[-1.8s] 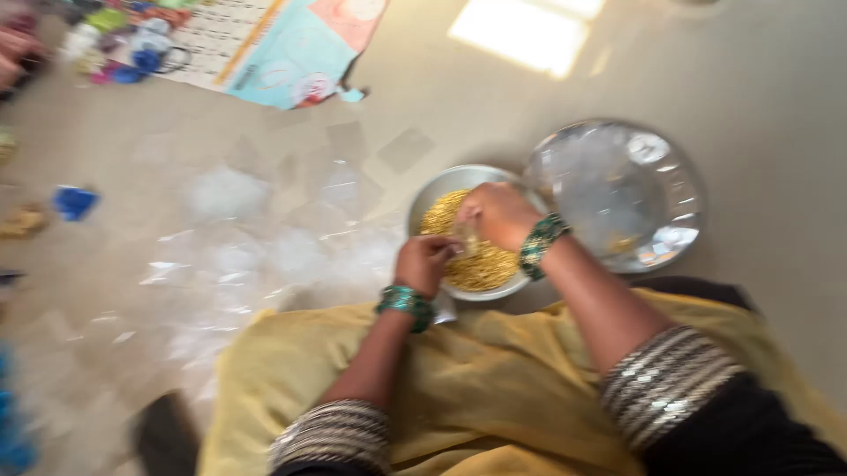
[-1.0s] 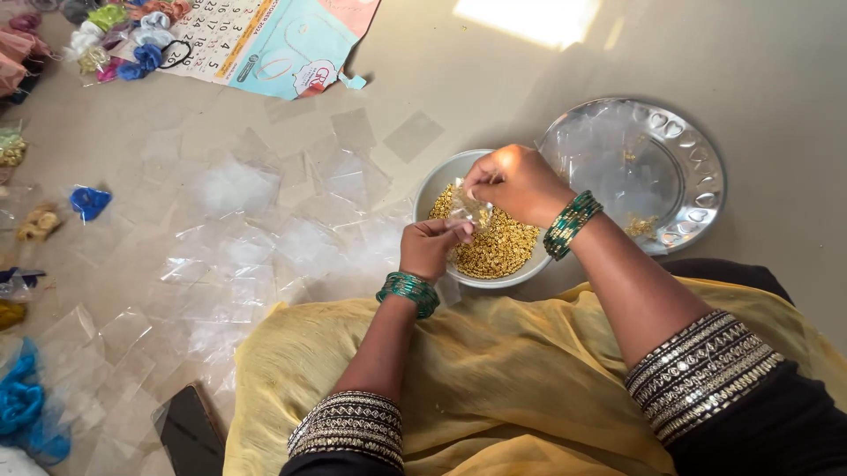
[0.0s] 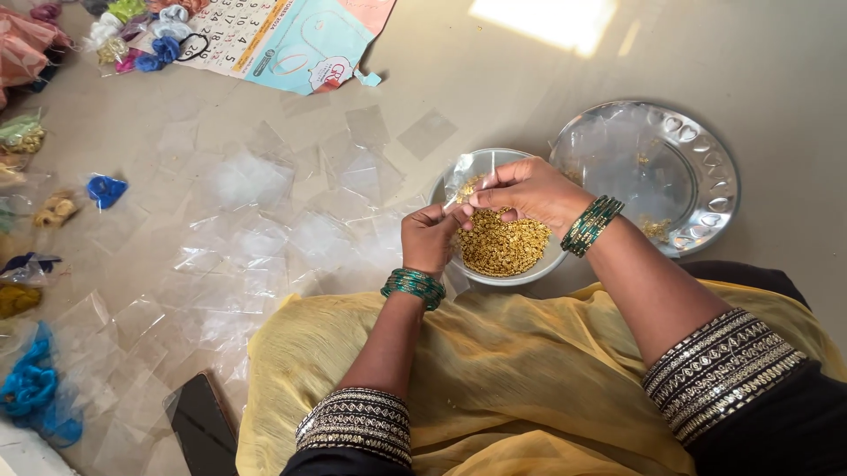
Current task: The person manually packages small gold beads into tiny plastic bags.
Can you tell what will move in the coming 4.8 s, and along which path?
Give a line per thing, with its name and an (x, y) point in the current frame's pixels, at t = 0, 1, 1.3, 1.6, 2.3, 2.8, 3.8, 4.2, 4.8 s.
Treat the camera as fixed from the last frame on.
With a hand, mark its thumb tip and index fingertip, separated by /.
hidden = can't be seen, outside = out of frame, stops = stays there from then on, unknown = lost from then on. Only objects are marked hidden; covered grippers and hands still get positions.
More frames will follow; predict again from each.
small clear plastic bag: (468, 182) (467, 187) (593, 131) (643, 211) (635, 222) (635, 222) (635, 222) (635, 222) hidden
small clear plastic bag: hidden hidden hidden (450, 266) (455, 242) (452, 228) (423, 193) (413, 228) (474, 181)
left hand: (467, 209)/(468, 218) (462, 209)/(465, 206) (452, 206)/(453, 205) (459, 203)/(459, 205) (428, 193)/(436, 204) (415, 193)/(430, 205) (411, 195)/(408, 222) (405, 201)/(403, 219) (420, 193)/(430, 198)
right hand: (481, 196)/(476, 196) (479, 189)/(471, 190) (599, 136)/(592, 135) (654, 211)/(654, 216) (605, 166)/(627, 141) (462, 226)/(453, 193) (418, 254)/(410, 230) (424, 244)/(415, 230) (502, 157)/(489, 161)

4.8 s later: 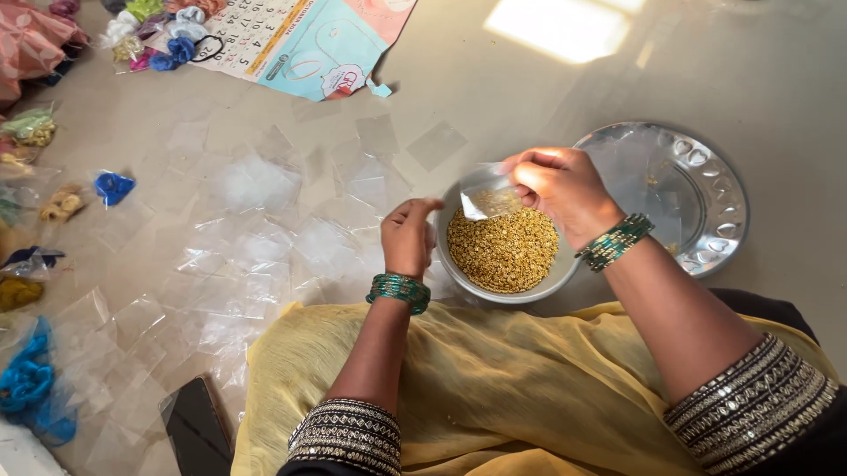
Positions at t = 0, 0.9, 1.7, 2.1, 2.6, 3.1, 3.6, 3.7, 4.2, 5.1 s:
small clear plastic bag: (488, 194) (478, 218) (476, 208) (479, 212) (473, 211) (471, 205) (470, 205) (470, 204) (473, 207) (475, 209)
left hand: (432, 203)/(442, 209) (468, 218)/(467, 213) (464, 218)/(456, 217) (467, 223)/(459, 222) (463, 214)/(461, 211) (447, 202)/(457, 205) (452, 205)/(453, 204) (455, 211)/(451, 203) stops
right hand: (517, 171)/(504, 175) (493, 196)/(487, 191) (510, 220)/(507, 213) (496, 203)/(486, 191) (517, 191)/(504, 180) (502, 278)/(508, 269) (508, 238)/(499, 240) (513, 214)/(502, 211) (493, 200)/(483, 192) (497, 192)/(487, 188)

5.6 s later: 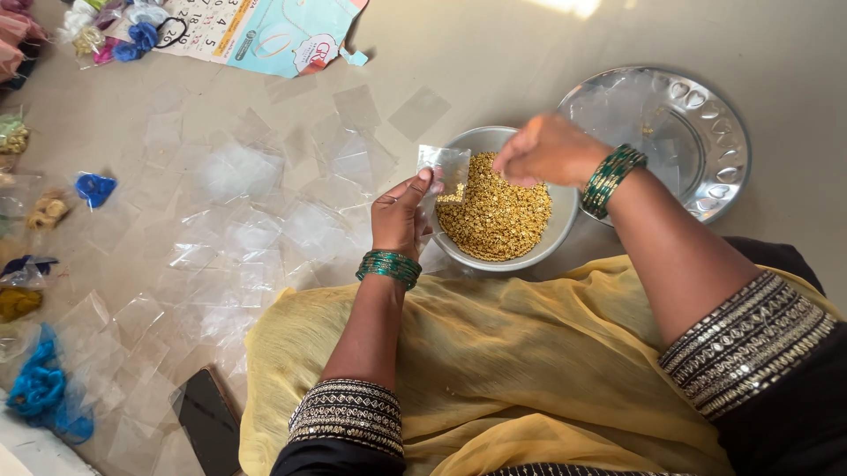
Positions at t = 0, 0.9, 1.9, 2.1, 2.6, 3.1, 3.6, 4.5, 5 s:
small clear plastic bag: (443, 173) (458, 181) (635, 122) (629, 176) (634, 195) (634, 195) hidden hidden hidden
small clear plastic bag: hidden hidden hidden hidden (443, 218) (433, 212) (453, 211) (457, 204) (453, 192)
left hand: (426, 171)/(436, 175) (446, 190)/(448, 186) (437, 191)/(438, 186) (447, 189)/(448, 187) (429, 179)/(443, 186) (409, 182)/(421, 188) (431, 197)/(436, 198) (443, 192)/(438, 197) (406, 176)/(424, 179)
right hand: (505, 174)/(498, 170) (470, 150)/(464, 155) (638, 115)/(630, 117) (634, 172)/(627, 175) (631, 140)/(631, 132) (440, 203)/(438, 207) (464, 177)/(458, 179) (469, 204)/(456, 179) (475, 171)/(482, 189)

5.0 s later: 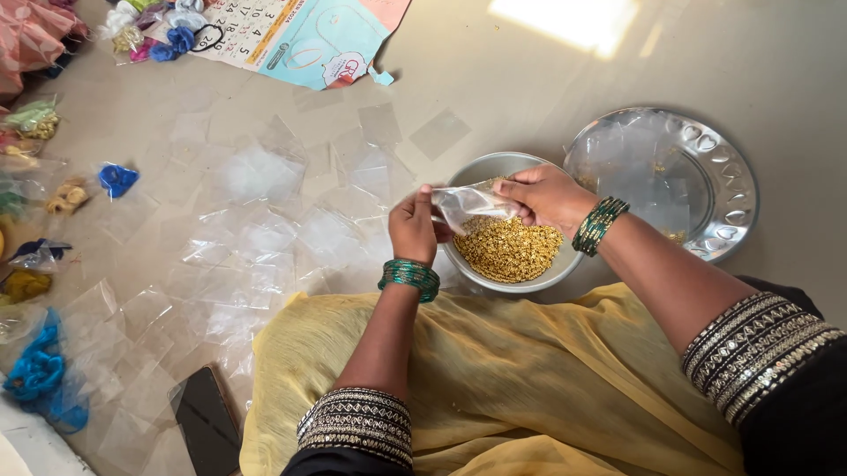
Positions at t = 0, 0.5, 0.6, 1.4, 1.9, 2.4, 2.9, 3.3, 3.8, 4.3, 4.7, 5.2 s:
small clear plastic bag: (470, 206) (475, 183) (475, 181) (479, 207) (479, 205) (486, 200) (482, 188) (489, 204) (643, 223) (643, 223) hidden hidden
left hand: (428, 188)/(445, 192) (458, 204)/(452, 204) (463, 204)/(455, 206) (467, 219)/(461, 219) (470, 222)/(462, 220) (461, 202)/(463, 202) (460, 200)/(461, 198) (466, 208)/(468, 207) (461, 212)/(460, 213) (446, 200)/(445, 198) (418, 185)/(417, 188) (415, 181)/(415, 183)
right hand: (496, 188)/(501, 206) (502, 235)/(511, 240) (494, 264)/(518, 258) (497, 188)/(493, 184) (501, 190)/(493, 186) (551, 141)/(541, 137) (533, 192)/(523, 191) (513, 187)/(501, 184) (663, 205)/(659, 204) (650, 184)/(658, 182) (635, 236)/(622, 231) (632, 218)/(629, 222)

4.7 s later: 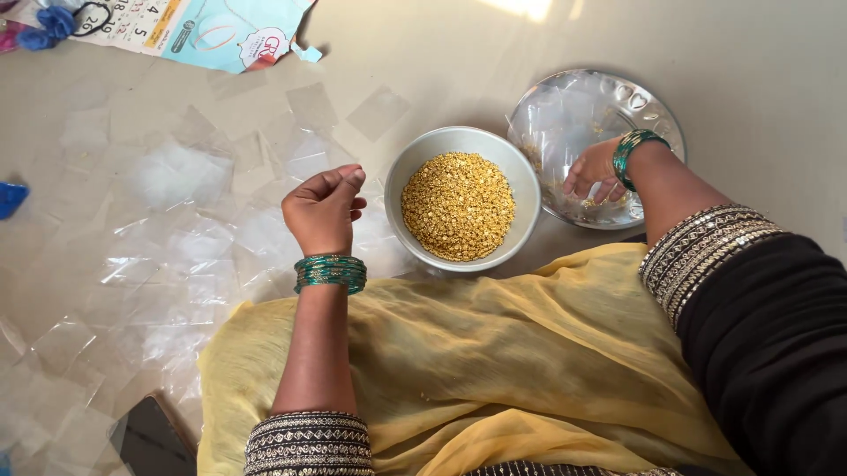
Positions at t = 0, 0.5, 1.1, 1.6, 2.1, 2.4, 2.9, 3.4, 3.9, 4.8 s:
left hand: (357, 170)/(357, 174) (354, 166)/(354, 168) (368, 251)/(358, 237) (408, 183)/(398, 196) (397, 183)/(379, 184) (397, 183)/(395, 158) (421, 185)/(407, 190) (420, 184)/(404, 188) (414, 184)/(402, 189) (421, 191)/(404, 189)
right hand: (580, 198)/(568, 195) (576, 181)/(573, 185) (534, 149)/(523, 144) (435, 182)/(414, 159) (441, 152)/(434, 157) (444, 172)/(439, 172) (451, 238)/(470, 218) (456, 235)/(456, 229) (469, 181)/(461, 178) (432, 168)/(425, 162)

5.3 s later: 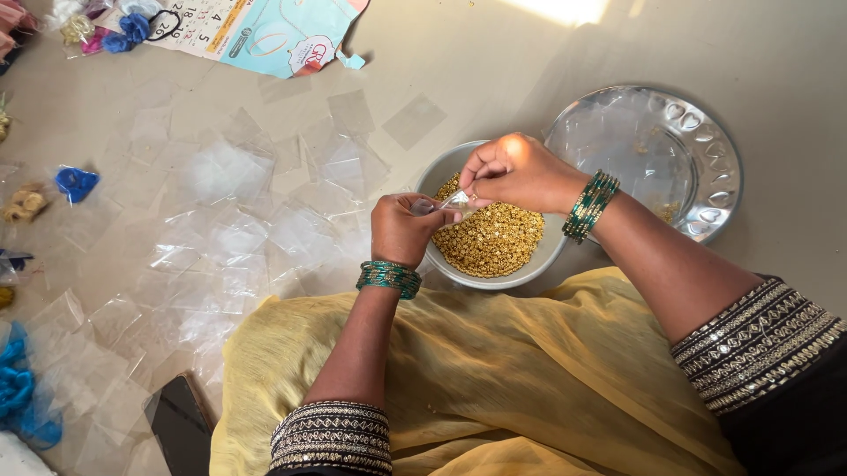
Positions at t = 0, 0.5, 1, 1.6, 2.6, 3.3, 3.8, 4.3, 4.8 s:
small clear plastic bag: (458, 201) (454, 204) (454, 192) (450, 188) (451, 187) (448, 188) (452, 191) (455, 184) (457, 181)
left hand: (458, 216)/(441, 213) (454, 208)/(447, 209) (441, 194)/(443, 199) (451, 201)/(450, 197) (458, 216)/(454, 211) (460, 216)/(456, 211) (460, 221)/(458, 216) (458, 214)/(455, 213) (456, 211)/(454, 215)
right hand: (472, 199)/(466, 192) (475, 179)/(469, 173) (501, 209)/(484, 201) (468, 183)/(458, 183) (469, 185)/(463, 188) (462, 193)/(457, 193) (466, 175)/(456, 173) (459, 198)/(453, 198) (459, 180)/(456, 190)

